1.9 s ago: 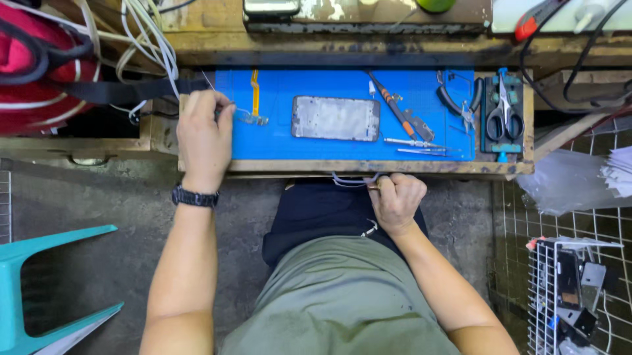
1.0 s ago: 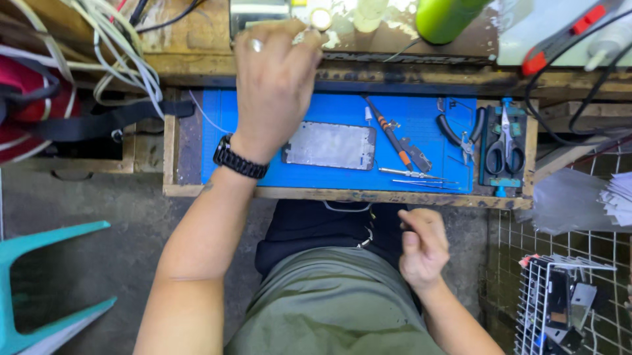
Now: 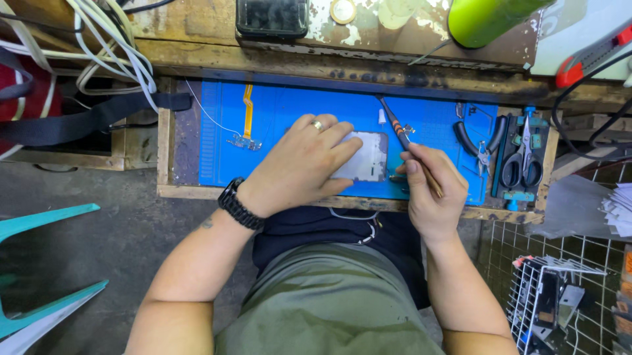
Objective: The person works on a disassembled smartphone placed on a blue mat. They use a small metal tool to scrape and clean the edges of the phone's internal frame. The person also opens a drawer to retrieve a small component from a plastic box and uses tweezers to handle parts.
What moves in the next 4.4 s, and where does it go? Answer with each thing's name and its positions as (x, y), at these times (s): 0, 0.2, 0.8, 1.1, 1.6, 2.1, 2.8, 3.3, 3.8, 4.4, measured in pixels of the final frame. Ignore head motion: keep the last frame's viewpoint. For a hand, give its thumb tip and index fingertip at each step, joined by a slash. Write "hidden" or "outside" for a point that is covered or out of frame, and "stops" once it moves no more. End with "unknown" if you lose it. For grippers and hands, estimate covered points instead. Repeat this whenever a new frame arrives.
smartphone frame with silver plate: (341, 155) (334, 185) (329, 199) (329, 197) (328, 198) (327, 197) (326, 198) (318, 200) stops
thin copper-handled scraper knife: (427, 174) (420, 168) (397, 214) (406, 205) (398, 191) (400, 203) (395, 199) (369, 193) (356, 190) (359, 192)
left hand: (346, 189)/(355, 149) (343, 216)/(352, 183) (340, 225)/(347, 193) (335, 221)/(346, 193) (336, 224)/(346, 203) (340, 226)/(345, 205) (338, 223)/(344, 205) (333, 226)/(340, 206) stops
right hand: (408, 160)/(409, 146) (404, 159)/(403, 142) (380, 215)/(382, 203) (389, 210)/(393, 198) (390, 192)/(386, 178) (401, 209)/(394, 197) (394, 203)/(386, 191) (367, 199)/(358, 188) (358, 197)/(347, 185) (359, 196)/(350, 186)

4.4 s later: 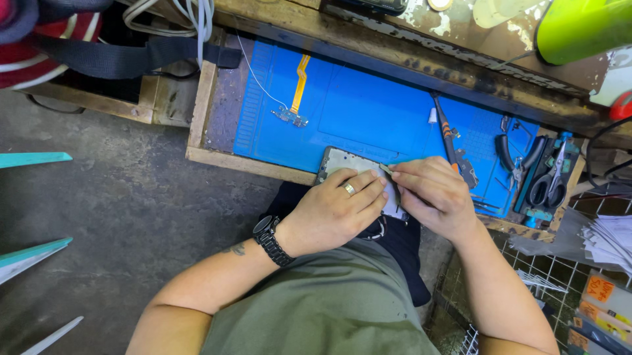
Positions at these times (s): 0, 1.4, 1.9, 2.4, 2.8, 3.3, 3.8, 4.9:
smartphone frame with silver plate: (363, 184) (370, 182) (366, 183) (363, 184) (363, 181) (366, 180) (366, 178) (377, 180)
thin copper-handled scraper knife: (403, 183) (399, 181) (404, 181) (393, 180) (392, 179) (402, 184) (387, 176) (362, 138)
right hand: (400, 187)/(397, 176) (396, 188)/(393, 175) (400, 187)/(395, 174) (391, 185)/(388, 170) (390, 188)/(387, 172) (394, 188)/(392, 173) (384, 182)/(380, 166) (364, 157)/(354, 142)

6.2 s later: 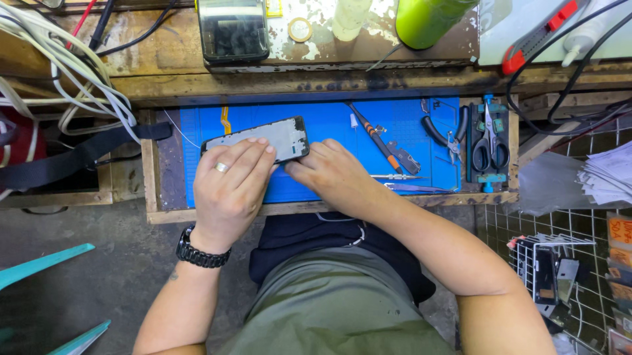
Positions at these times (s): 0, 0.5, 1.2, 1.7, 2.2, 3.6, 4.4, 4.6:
smartphone frame with silver plate: (255, 147) (268, 142) (283, 147) (283, 147) (277, 176) (298, 167) (295, 154) (291, 158)
thin copper-handled scraper knife: hidden hidden (373, 198) (375, 227) (384, 155) (352, 146) (376, 144) (370, 148)
wooden drawer lined with a blue mat: (332, 152) (332, 152) (333, 150) (324, 159) (318, 165) stops
left hand: (274, 166)/(272, 148) (288, 159)/(289, 143) (331, 217)/(328, 191) (327, 239)/(326, 226) (301, 200)/(298, 153) (294, 197)/(298, 164) (293, 193)/(299, 155) (292, 194)/(298, 156)
right hand: (302, 179)/(291, 170) (400, 166)/(395, 150) (363, 220)/(365, 201) (359, 242)/(359, 219) (370, 175)/(372, 154) (351, 168)/(343, 152) (373, 167)/(367, 157) (369, 168)/(362, 158)

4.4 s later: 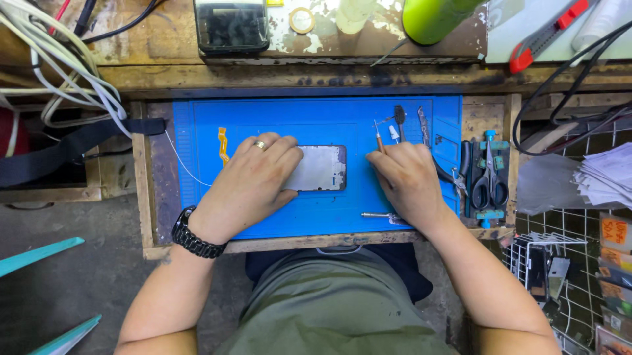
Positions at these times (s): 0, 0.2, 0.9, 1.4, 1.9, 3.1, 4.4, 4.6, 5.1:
smartphone frame with silver plate: (298, 168) (294, 171) (302, 168) (298, 167) (297, 165) (289, 170) (312, 166) (311, 166) (299, 167)
thin copper-handled scraper knife: (381, 147) (375, 150) (371, 133) (473, 143) (475, 139) (382, 109) (464, 183) (456, 186) (468, 176)
right hand: (376, 170)/(371, 159) (373, 171)/(366, 161) (373, 156)/(367, 145) (455, 144)/(466, 137) (458, 143)/(464, 130) (377, 127)/(374, 117) (443, 197)/(447, 190) (440, 201)/(439, 190) (455, 177)/(457, 167)

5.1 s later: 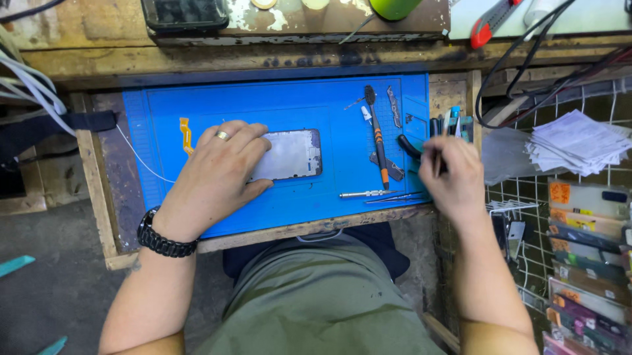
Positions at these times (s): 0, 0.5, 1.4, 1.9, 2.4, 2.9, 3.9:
thin copper-handled scraper knife: (439, 153) (439, 108) (432, 80) (438, 119) (335, 176) (316, 189) (328, 148)
left hand: (268, 187)/(268, 149) (267, 189)/(268, 149) (269, 188)/(269, 149) (271, 191)/(273, 151) (277, 180)/(275, 152) (269, 171)/(266, 147) (288, 199)/(276, 165)
right hand: (427, 155)/(429, 145) (424, 110)/(426, 104) (421, 79)/(430, 79) (425, 121)/(428, 113) (336, 186)/(324, 174) (324, 209)/(311, 195) (324, 158)/(314, 147)

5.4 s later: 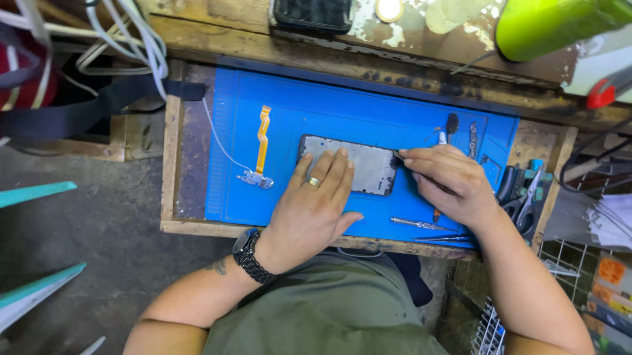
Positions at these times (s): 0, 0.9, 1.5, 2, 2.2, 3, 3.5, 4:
thin copper-handled scraper knife: (415, 166) (404, 163) (356, 153) (359, 153) (358, 153) (351, 151) (352, 152) (341, 152)
left hand: (357, 220)/(350, 165) (355, 221)/(346, 165) (353, 222)/(342, 165) (352, 222)/(342, 166) (353, 222)/(341, 166) (354, 224)/(338, 170) (353, 223)/(339, 170) (353, 224)/(341, 177)
right hand: (417, 180)/(409, 164) (406, 175)/(395, 162) (360, 166)/(347, 150) (362, 165)/(352, 151) (359, 164)/(348, 151) (352, 166)/(339, 150) (352, 165)/(340, 150) (343, 164)/(333, 149)

